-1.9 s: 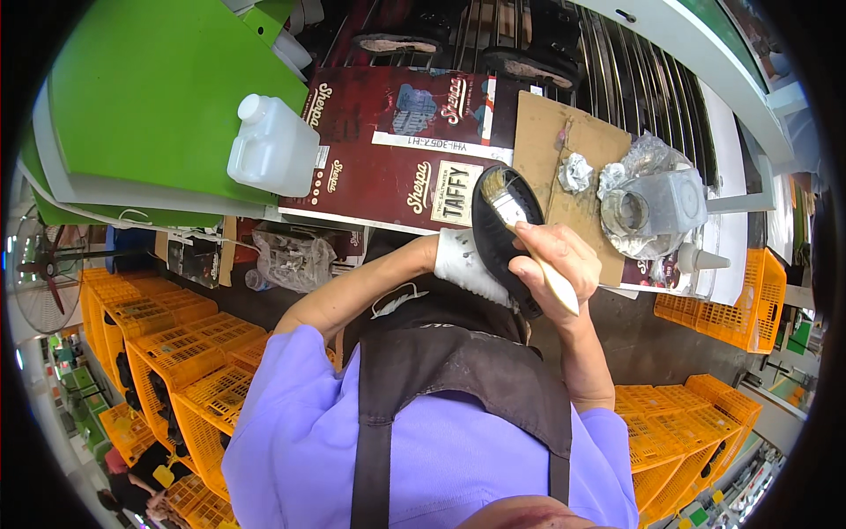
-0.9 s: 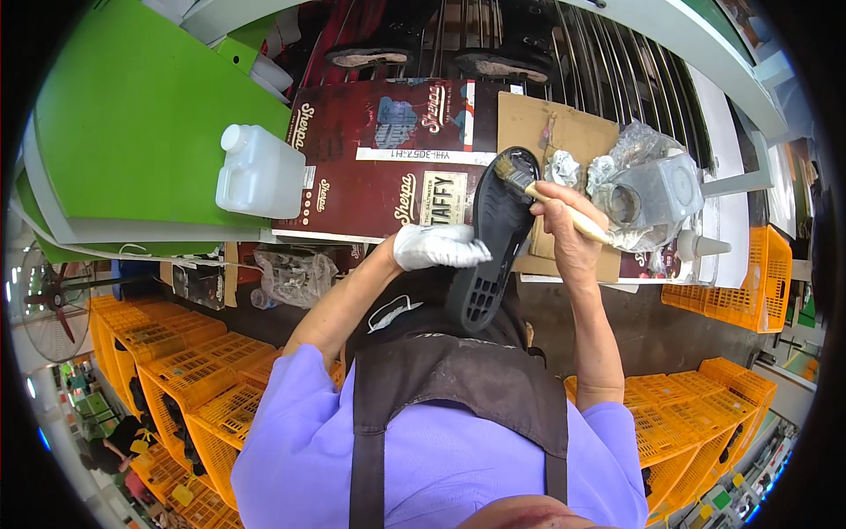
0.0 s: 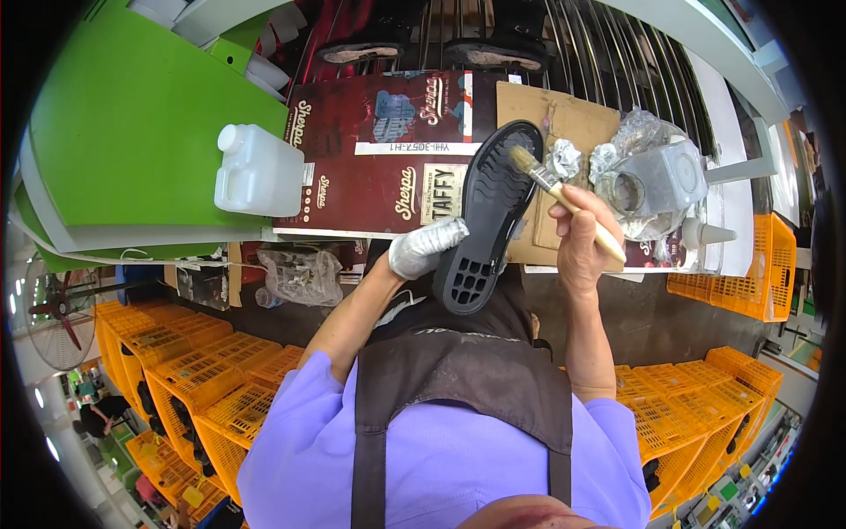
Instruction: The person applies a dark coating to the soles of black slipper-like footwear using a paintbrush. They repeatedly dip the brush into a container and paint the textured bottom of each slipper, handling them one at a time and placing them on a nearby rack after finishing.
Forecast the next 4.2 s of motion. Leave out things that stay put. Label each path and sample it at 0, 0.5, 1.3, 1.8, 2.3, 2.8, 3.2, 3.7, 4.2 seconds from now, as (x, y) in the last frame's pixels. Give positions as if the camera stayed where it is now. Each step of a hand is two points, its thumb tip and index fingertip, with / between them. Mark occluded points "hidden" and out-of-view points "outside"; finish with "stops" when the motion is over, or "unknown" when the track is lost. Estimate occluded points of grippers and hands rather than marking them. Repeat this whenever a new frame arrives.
black rubber shoe sole: (489, 217) (486, 223) (477, 208) (475, 189) (464, 179) (482, 214) (493, 246) (501, 262) (489, 236)
wooden-handled paintbrush: (566, 200) (548, 202) (523, 223) (514, 237) (513, 249) (519, 252) (519, 255) (526, 251) (595, 241)
left hand: (460, 223)/(502, 228) (452, 214)/(494, 223) (436, 185)/(484, 198) (436, 169)/(481, 171) (428, 156)/(478, 150) (482, 205)/(505, 185) (492, 207)/(512, 241) (489, 266)/(516, 248) (478, 192)/(506, 224)
right hand: (579, 211)/(566, 187) (543, 208)/(541, 190) (519, 227)/(512, 212) (511, 244)/(504, 228) (509, 256)/(500, 237) (532, 264)/(511, 248) (535, 273)/(510, 253) (543, 271)/(523, 261) (602, 256)/(589, 247)

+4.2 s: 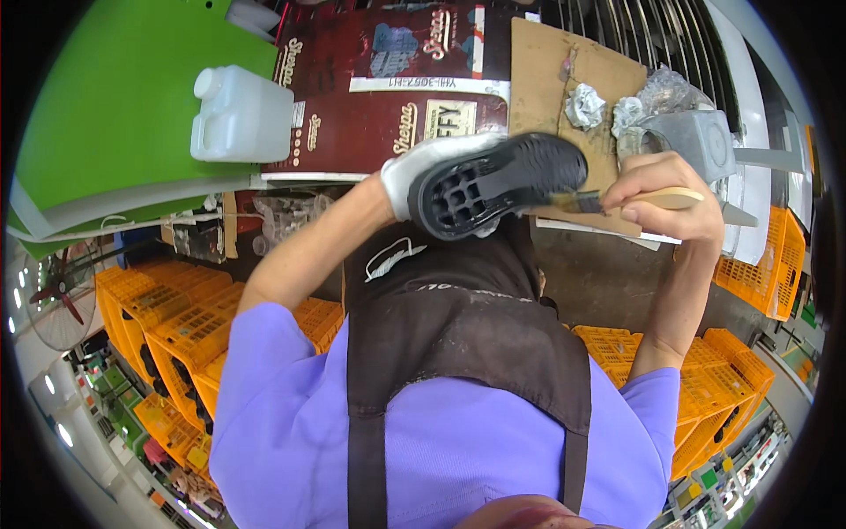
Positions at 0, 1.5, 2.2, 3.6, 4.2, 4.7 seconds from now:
black rubber shoe sole: (498, 183) (511, 169) (479, 145) (483, 157) (485, 158) (466, 141)
wooden-handled paintbrush: (621, 200) (594, 157) (527, 239) (584, 155) (596, 112) (494, 256)
left hand: (487, 132)/(518, 170) (501, 189)/(505, 181) (439, 129)/(487, 130) (447, 148)/(488, 156) (458, 154)/(489, 175) (424, 119)/(477, 119)
right hand: (628, 218)/(614, 205) (577, 146)/(574, 147) (520, 260)/(510, 240) (572, 156)/(565, 141) (581, 102)/(578, 97) (494, 277)/(479, 262)

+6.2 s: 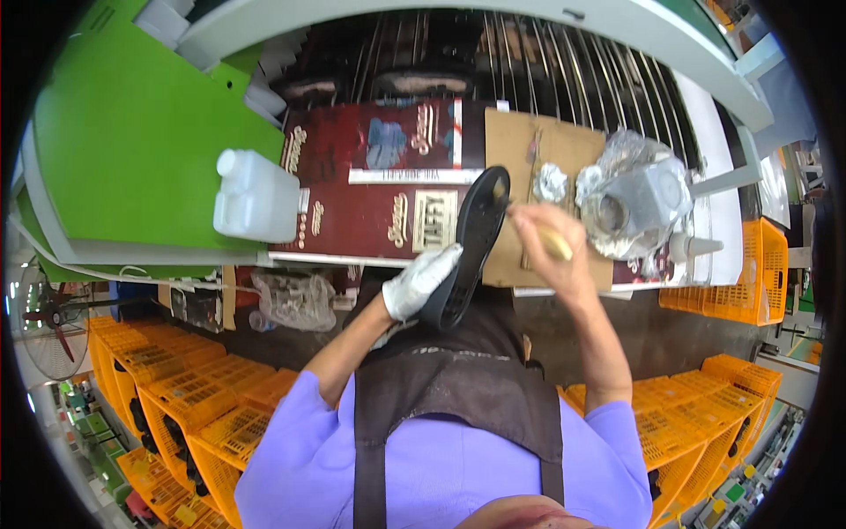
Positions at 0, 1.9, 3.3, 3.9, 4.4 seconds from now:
black rubber shoe sole: (469, 247) outside hidden outside outside
wooden-handled paintbrush: (533, 224) (520, 274) (458, 247) (462, 261) (450, 255)
left hand: (448, 253)/(468, 259) outside outside outside outside
right hand: (518, 222)/(519, 210) (516, 268)/(510, 264) (463, 253)/(457, 244) (455, 262)/(450, 253) (442, 258)/(437, 251)

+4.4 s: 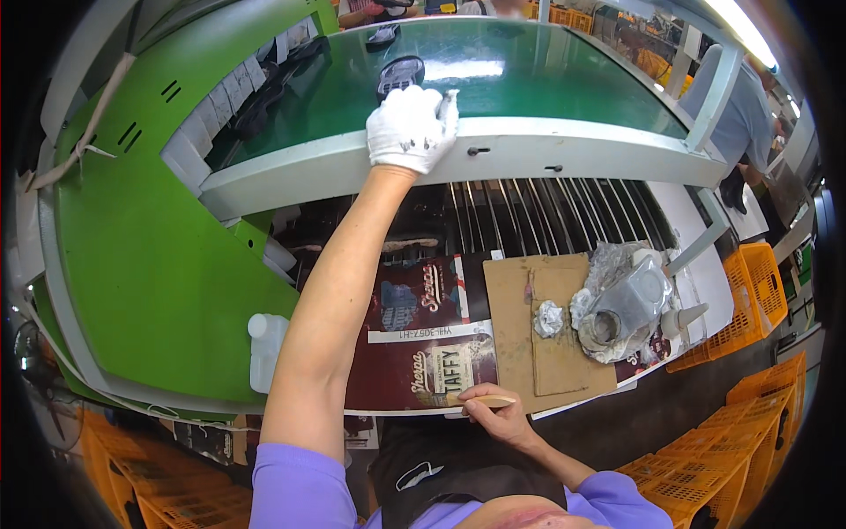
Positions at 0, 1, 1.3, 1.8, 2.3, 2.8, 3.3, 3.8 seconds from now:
wooden-handled paintbrush: (473, 399) (464, 397) (465, 399) (468, 397) (487, 388) (623, 333) (616, 320) (623, 313)
right hand: (467, 404)/(461, 398) (464, 408)/(458, 401) (465, 407)/(459, 401) (465, 408)/(460, 400) (494, 396)/(484, 389) (638, 330)/(632, 328) (619, 318)/(621, 317) (631, 302)/(626, 312)

